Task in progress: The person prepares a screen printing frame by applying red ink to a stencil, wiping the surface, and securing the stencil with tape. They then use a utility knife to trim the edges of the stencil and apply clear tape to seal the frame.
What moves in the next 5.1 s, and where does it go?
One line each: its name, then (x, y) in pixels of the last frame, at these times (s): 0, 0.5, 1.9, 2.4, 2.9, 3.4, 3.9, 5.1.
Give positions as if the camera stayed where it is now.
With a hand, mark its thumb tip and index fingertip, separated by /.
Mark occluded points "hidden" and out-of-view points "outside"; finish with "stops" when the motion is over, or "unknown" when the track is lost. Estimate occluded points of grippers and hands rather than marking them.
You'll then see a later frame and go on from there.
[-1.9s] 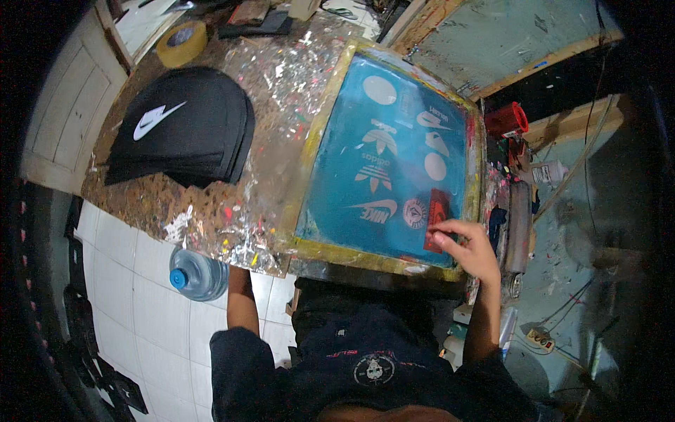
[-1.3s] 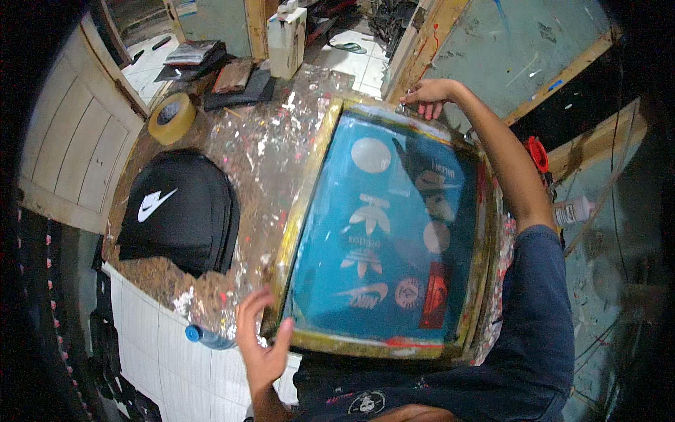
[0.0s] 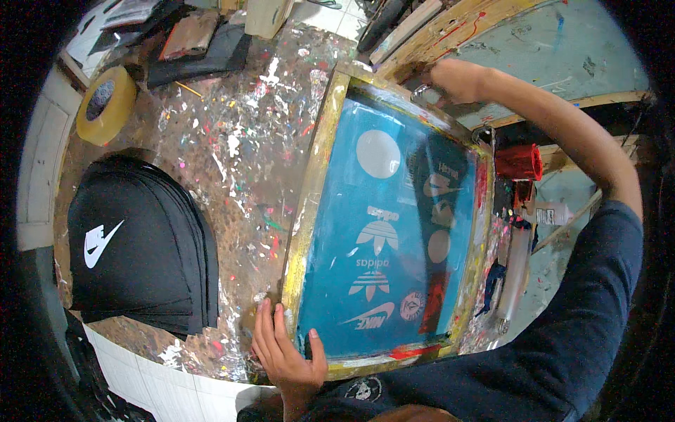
wooden screen printing frame with blue mesh: (390, 227) (386, 228) (383, 240) (385, 243) (385, 235) (385, 231) (379, 232) (385, 232)
red-stained wooden squeegee: (522, 193) (522, 193) (522, 193) (522, 193) (522, 193) (522, 193) (527, 201) (478, 97)
left hand: (309, 334)/(276, 306) (309, 329)/(276, 303) (299, 326)/(267, 303) (299, 331)/(270, 308) (297, 334)/(266, 315) (296, 334)/(256, 315) (290, 331)/(256, 306) (291, 329)/(262, 303)
right hand: (441, 94)/(439, 87) (444, 86)/(434, 80) (485, 125)/(492, 131) (489, 125)/(491, 127) (495, 118)/(498, 124) (487, 126)/(496, 135) (533, 209)/(541, 207) (502, 122)/(505, 121)

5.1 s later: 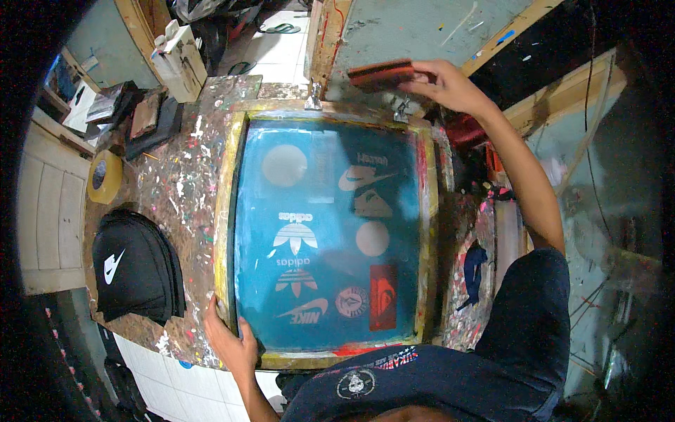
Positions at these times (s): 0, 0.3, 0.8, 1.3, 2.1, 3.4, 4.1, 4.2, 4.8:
wooden screen printing frame with blue mesh: (327, 234) (325, 235) (322, 235) (319, 234) (331, 239) (328, 230) (326, 227) (321, 223) (299, 247)
red-stained wooden squeegee: (382, 75) (379, 87) (494, 96) (496, 160) hidden hidden (502, 163) stops
left hand: (239, 322)/(211, 299) (240, 322)/(211, 299) (238, 322)/(210, 299) (236, 320)/(209, 295) (241, 323)/(213, 299) (243, 320)/(214, 295) (235, 264)/(209, 233) (233, 231)/(209, 199) (214, 293)/(191, 273)
right hand: (405, 89)/(414, 87) (413, 95)/(415, 89) (500, 120)/(503, 114) (505, 181)/(512, 159) (412, 113)/(407, 104) (416, 104)/(414, 99) (420, 160)/(424, 133) (428, 228)/(446, 205) (411, 267)/(421, 253)

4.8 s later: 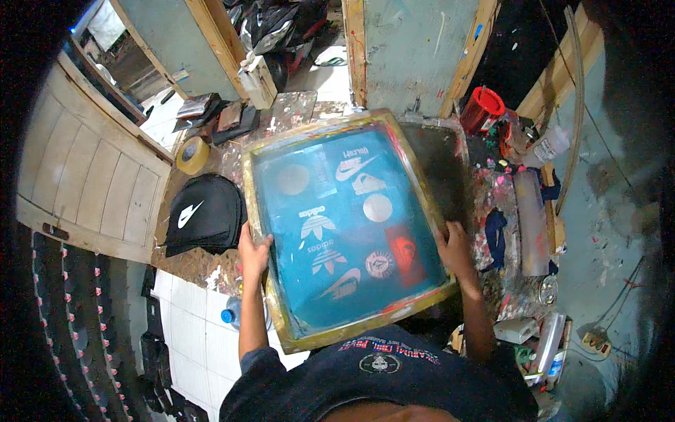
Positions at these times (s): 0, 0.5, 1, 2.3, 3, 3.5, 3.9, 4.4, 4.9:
wooden screen printing frame with blue mesh: (346, 222) (320, 213) (358, 195) (357, 202) (356, 200) (349, 192) (351, 192) (349, 192) (352, 186)
left hand: (269, 237)/(255, 220) (264, 249)/(241, 245) (326, 262)/(317, 261) (367, 113)/(352, 112) (358, 128)/(351, 101) (355, 124)/(350, 105) stops
right hand: (437, 231)/(447, 223) (406, 174)/(415, 158) (442, 263)/(463, 241) (418, 116)/(427, 111) (418, 110)/(425, 106) (414, 110)/(422, 104) (426, 134)/(434, 122) (426, 135)/(433, 124) (420, 119)/(426, 112)

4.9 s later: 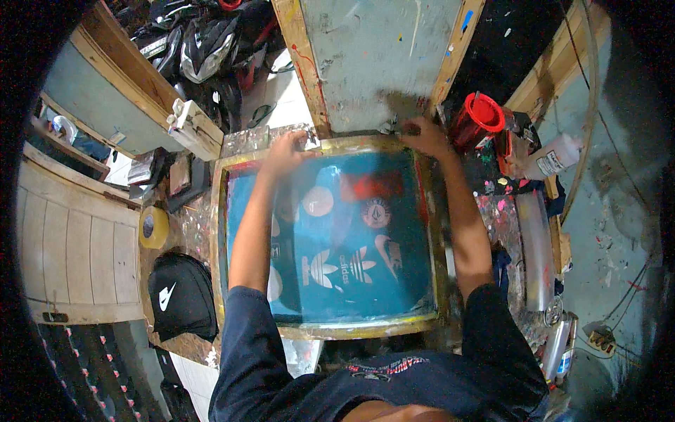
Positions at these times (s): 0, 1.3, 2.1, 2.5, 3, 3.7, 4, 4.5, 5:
left hand: (318, 156)/(306, 135) (318, 157)/(307, 141) (319, 155)/(307, 138) (318, 154)/(305, 138) (318, 153)/(305, 138) (313, 142)/(308, 140) stops
right hand: (397, 138)/(403, 126) (388, 125)/(395, 107) (390, 127)/(391, 110) (390, 128)/(389, 111) (389, 128)/(389, 114) (391, 128)/(392, 114) stops

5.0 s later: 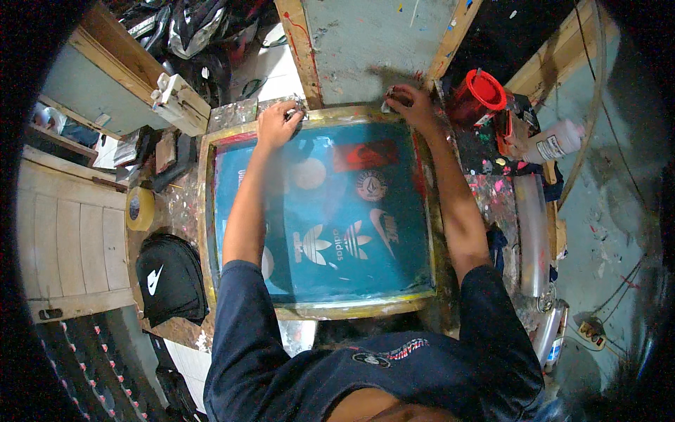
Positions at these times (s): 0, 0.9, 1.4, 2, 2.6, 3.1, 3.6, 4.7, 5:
left hand: (301, 113)/(295, 108) (307, 115)/(299, 109) (309, 116)/(304, 107) (306, 118)/(300, 113) (302, 119)/(296, 111) (300, 120)/(295, 111) (307, 119)/(301, 111) (328, 121)/(316, 107) (389, 111)/(377, 98)
right hand: (386, 101)/(390, 88) (296, 90)/(290, 88) (296, 104)/(310, 96) (292, 99)/(309, 91) (290, 107)/(311, 93) (296, 105)/(317, 103) (304, 110)/(304, 100) (378, 70)/(381, 70) (392, 83)/(395, 87)

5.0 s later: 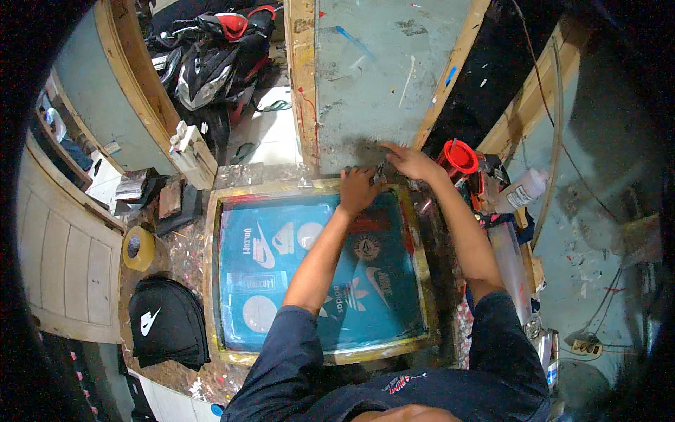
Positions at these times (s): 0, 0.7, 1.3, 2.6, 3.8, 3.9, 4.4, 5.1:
left hand: (385, 180)/(375, 168) (383, 181)/(374, 175) (384, 180)/(375, 173) (380, 183)/(375, 176) (387, 183)/(387, 166) (386, 182)/(386, 173) (368, 230)/(364, 206) (310, 363)/(297, 340)
right hand: (389, 155)/(391, 158) (379, 162)/(386, 161) (371, 167)/(384, 159) (377, 166)/(384, 164) (388, 159)/(398, 167) (390, 159)/(401, 168) (307, 162)/(326, 164) (328, 166)/(349, 173)

